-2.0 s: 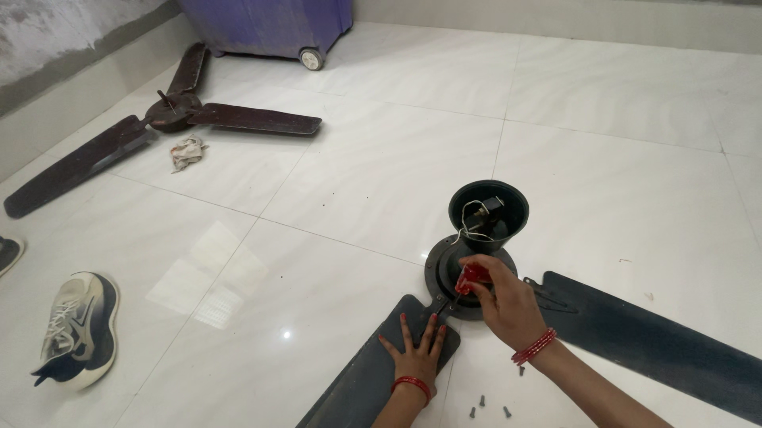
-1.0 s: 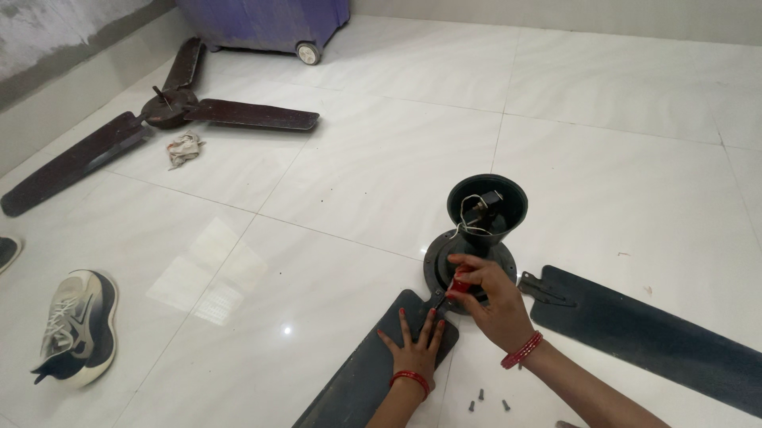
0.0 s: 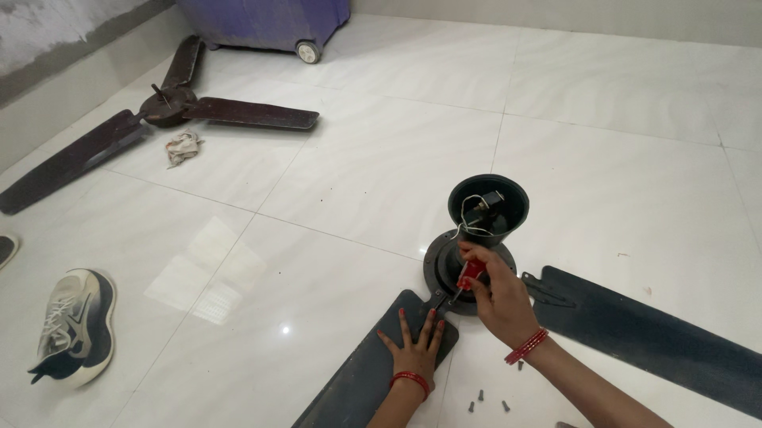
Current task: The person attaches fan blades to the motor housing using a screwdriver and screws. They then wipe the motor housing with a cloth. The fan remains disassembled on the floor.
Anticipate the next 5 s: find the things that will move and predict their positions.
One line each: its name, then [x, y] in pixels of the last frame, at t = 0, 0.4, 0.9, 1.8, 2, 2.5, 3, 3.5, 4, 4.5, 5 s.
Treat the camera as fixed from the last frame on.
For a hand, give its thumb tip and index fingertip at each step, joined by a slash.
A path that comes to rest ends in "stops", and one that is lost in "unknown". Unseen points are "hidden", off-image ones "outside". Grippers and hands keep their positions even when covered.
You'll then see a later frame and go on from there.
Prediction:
right hand: [469, 278]/[467, 254] [451, 274]/[460, 258] [454, 278]/[465, 257] [460, 268]/[462, 253] [468, 272]/[461, 254] [461, 273]/[468, 255] [461, 275]/[451, 255] [465, 274]/[461, 262] [458, 277]/[457, 257] [455, 276]/[462, 252] [462, 275]/[459, 254]

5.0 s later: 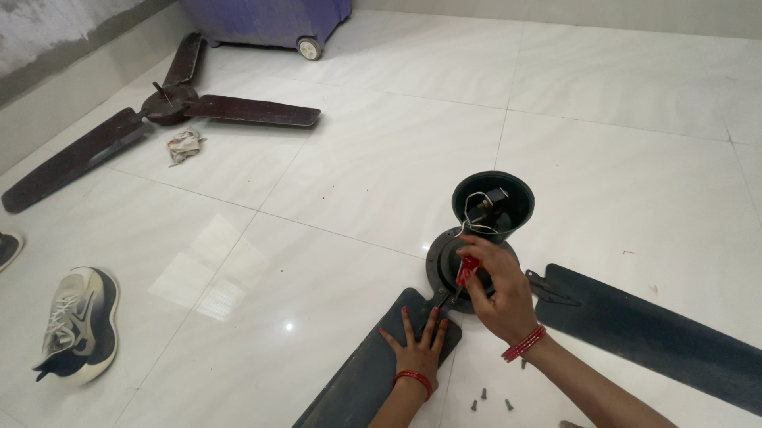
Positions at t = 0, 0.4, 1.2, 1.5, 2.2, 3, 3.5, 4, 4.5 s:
red-handled screwdriver: [466, 273] [468, 271] [488, 334] [484, 356] [483, 375] stops
left hand: [429, 374]/[445, 323] [425, 374]/[443, 323] [433, 374]/[445, 324] [429, 374]/[444, 323] [420, 389]/[442, 323] [434, 368]/[434, 299] [431, 364]/[434, 297] [434, 365]/[434, 301] [440, 367]/[438, 299]
right hand: [465, 273]/[463, 251] [469, 268]/[466, 247] [458, 364]/[450, 361] [467, 424]/[474, 416] [473, 359]/[474, 355] [445, 305]/[442, 300] [445, 302]/[443, 297] [450, 311]/[446, 309] [495, 395]/[477, 383]

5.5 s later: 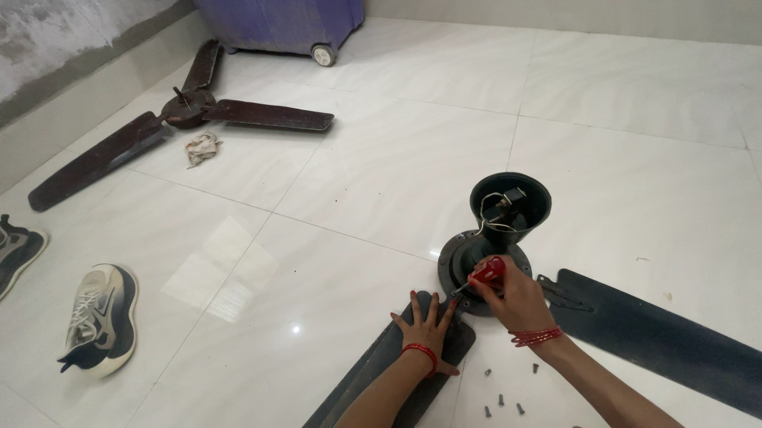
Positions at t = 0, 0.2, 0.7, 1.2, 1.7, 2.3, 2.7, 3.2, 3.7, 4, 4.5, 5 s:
red-handled screwdriver: [483, 273] [482, 270] [481, 271] [480, 272] [479, 270] [478, 272] [480, 269] [484, 281] [468, 264] [467, 265] [470, 262] [460, 260]
right hand: [474, 283]/[483, 268] [474, 277]/[486, 261] [474, 278]/[484, 261] [472, 280]/[479, 264] [472, 278]/[477, 262] [470, 280]/[478, 261] [475, 278]/[475, 264] [488, 290]/[483, 265] [456, 270]/[478, 241] [461, 270]/[473, 242] [470, 268]/[475, 233] [459, 274]/[446, 247]

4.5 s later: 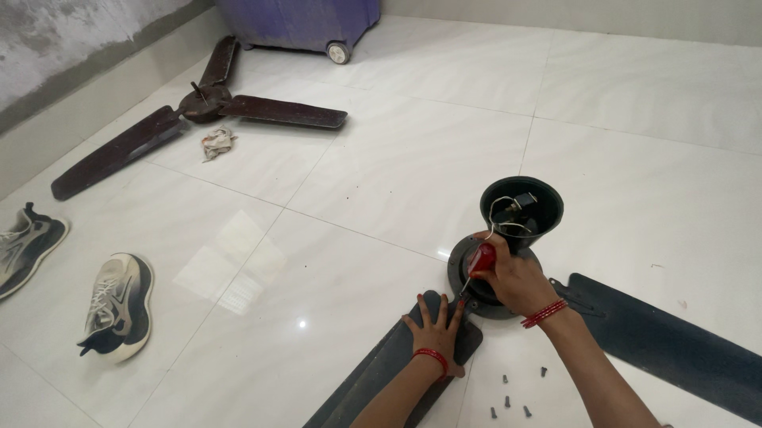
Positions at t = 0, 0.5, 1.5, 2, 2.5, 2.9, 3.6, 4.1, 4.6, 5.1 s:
red-handled screwdriver: [480, 264] [470, 262] [472, 271] [465, 269] [473, 268] [472, 263] [473, 266] [475, 267] [474, 264] [481, 272]
right hand: [480, 270]/[486, 235] [469, 275]/[457, 248] [476, 274]/[457, 254] [470, 266]/[456, 246] [468, 265]/[464, 247] [465, 263]/[466, 241] [477, 263]/[470, 244] [474, 268]/[472, 247] [467, 265]/[472, 245] [480, 270]/[482, 253]

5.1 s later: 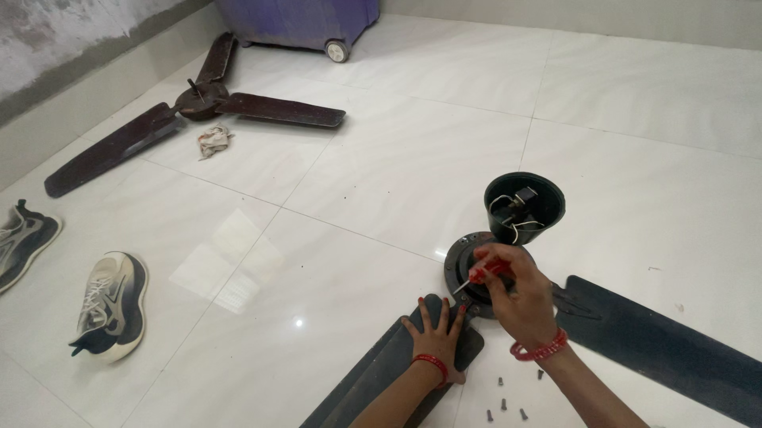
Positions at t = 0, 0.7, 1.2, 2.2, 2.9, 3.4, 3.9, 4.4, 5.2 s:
red-handled screwdriver: [482, 273] [494, 372] [500, 383] stops
right hand: [481, 271]/[483, 254] [452, 411]/[448, 406] [471, 322]/[462, 313] [461, 305]/[460, 294] [461, 301]/[463, 294] [459, 306]/[453, 294] [456, 300]/[461, 289] [457, 303]/[457, 297] [461, 308]/[461, 295]

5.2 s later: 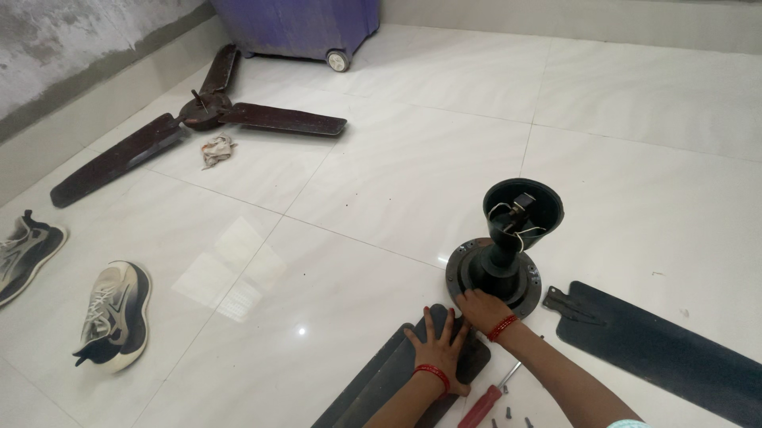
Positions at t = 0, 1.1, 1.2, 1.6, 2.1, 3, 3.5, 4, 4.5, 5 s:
dark green fan blade: [408, 378] [408, 388] [405, 391] [397, 399] [411, 388] [420, 365] stops
small metal screw: hidden [490, 351] [490, 353] [498, 378] stops
beige patterned cloth: hidden outside outside outside outside [509, 266] [486, 271] [491, 285] [526, 281] [494, 313]
left hand: [465, 399]/[467, 323] [460, 403]/[466, 326] [457, 410]/[462, 331] [455, 415]/[450, 338] [469, 400]/[460, 343] [491, 326]/[467, 264] [478, 318]/[469, 288] [477, 303]/[471, 278] [472, 303]/[465, 272] [484, 316]/[466, 275]
right hand: [465, 315]/[465, 302] [492, 367]/[490, 362] [491, 369]/[489, 365] [512, 363]/[511, 360] [577, 406]/[575, 385] [502, 276]/[525, 247] [476, 302]/[464, 276] [508, 298]/[484, 283] [524, 300]/[532, 269] [501, 334]/[489, 317]

